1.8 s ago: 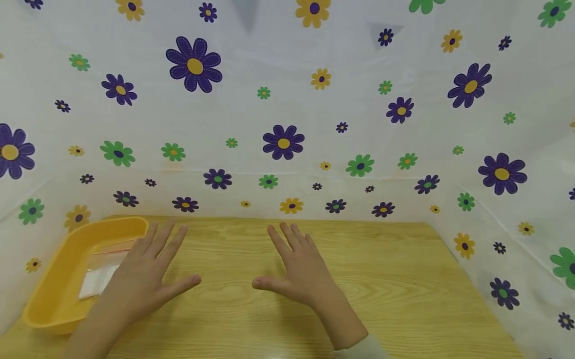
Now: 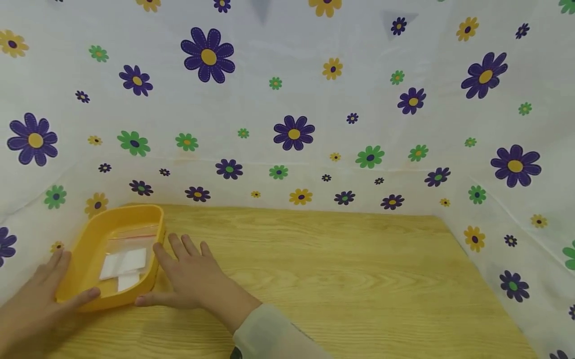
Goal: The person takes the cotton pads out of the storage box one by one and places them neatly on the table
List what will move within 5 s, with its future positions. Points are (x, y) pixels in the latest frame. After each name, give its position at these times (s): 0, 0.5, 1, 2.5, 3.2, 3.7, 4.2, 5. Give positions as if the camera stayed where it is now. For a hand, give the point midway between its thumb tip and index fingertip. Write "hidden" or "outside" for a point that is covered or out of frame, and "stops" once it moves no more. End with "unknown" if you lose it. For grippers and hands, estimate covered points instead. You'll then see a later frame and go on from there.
yellow plastic storage box: (113, 256) (113, 259) (117, 263) (141, 263) (155, 258) (173, 253) (187, 252) (205, 248)
left hand: (85, 263) (86, 264) (92, 267) (113, 268) (131, 263) (150, 260) (163, 259) (181, 254)
right hand: (147, 265) (142, 264) (143, 267) (164, 266) (171, 259) (186, 255) (197, 254) (212, 251)

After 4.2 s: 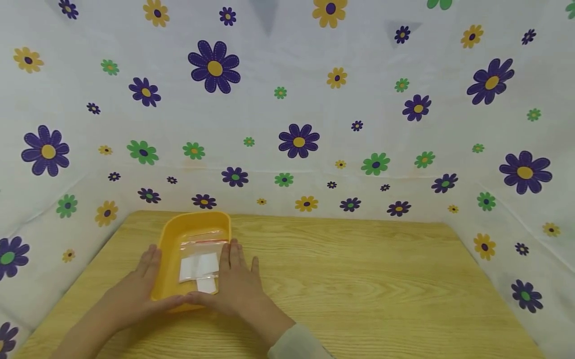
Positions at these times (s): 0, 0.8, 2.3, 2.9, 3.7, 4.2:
yellow plastic storage box: (193, 260) (211, 256) (233, 254) (240, 254) (247, 254) (259, 254)
left hand: (170, 265) (188, 260) (209, 258) unknown
right hand: (203, 261) (218, 258) (240, 258) (247, 257) (256, 257) (269, 251)

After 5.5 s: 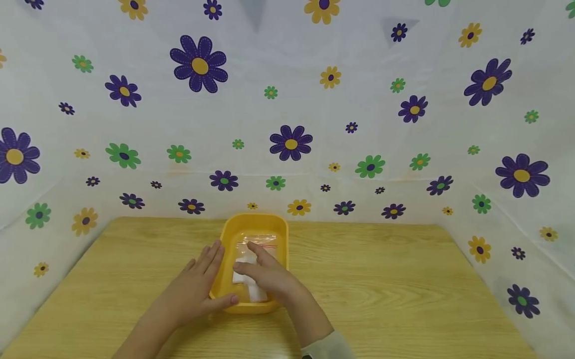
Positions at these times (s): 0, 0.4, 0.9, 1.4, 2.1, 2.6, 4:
cotton pad in clear zip bag: hidden (245, 268) (242, 270) (240, 273) (239, 276) (241, 273) (263, 260)
right hand: (236, 246) (237, 245) (238, 245) (236, 248) (235, 248) (236, 254) (261, 237)

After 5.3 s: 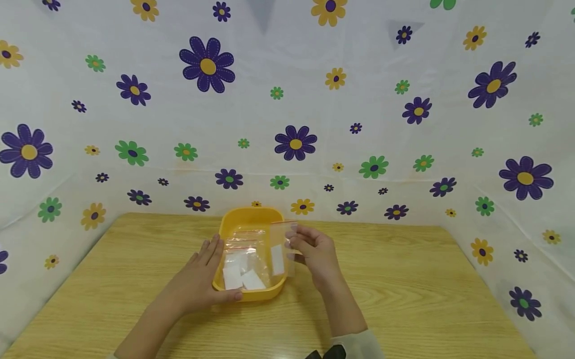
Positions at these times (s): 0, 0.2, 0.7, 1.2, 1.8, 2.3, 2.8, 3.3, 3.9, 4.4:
cotton pad in clear zip bag: (284, 249) (286, 248) (295, 244) (302, 242) (311, 240) (315, 242) (317, 247) (314, 253) (310, 258) (306, 261)
right hand: (282, 228) (286, 227) (295, 223) (305, 222) (309, 222) (312, 224) (313, 227) (310, 232) (307, 237) (305, 240)

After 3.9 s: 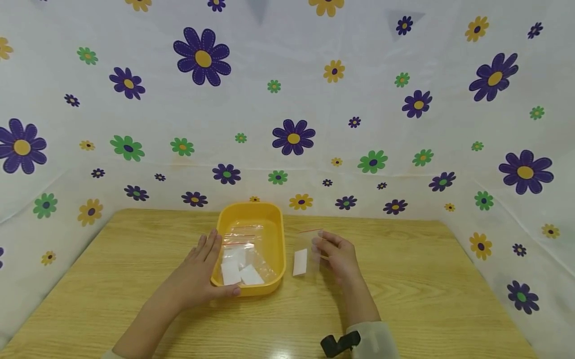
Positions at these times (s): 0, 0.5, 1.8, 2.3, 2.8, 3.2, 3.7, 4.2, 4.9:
cotton pad in clear zip bag: (308, 254) (304, 257) (297, 259) (288, 262) stops
right hand: (306, 232) (304, 236) (302, 234) (293, 228) (285, 228) (259, 238) (247, 237) stops

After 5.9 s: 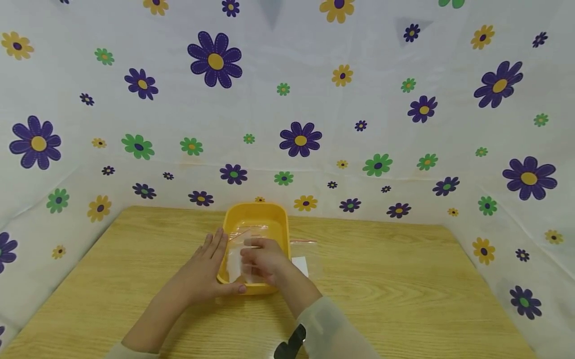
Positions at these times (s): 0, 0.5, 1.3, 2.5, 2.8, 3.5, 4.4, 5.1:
cotton pad in clear zip bag: (244, 255) (248, 249) (257, 246) (276, 246) (285, 244) (296, 245) (327, 237) (336, 239)
right hand: (237, 243) (241, 234) (254, 230) (275, 231) (283, 230) (295, 232) (323, 225) (331, 227)

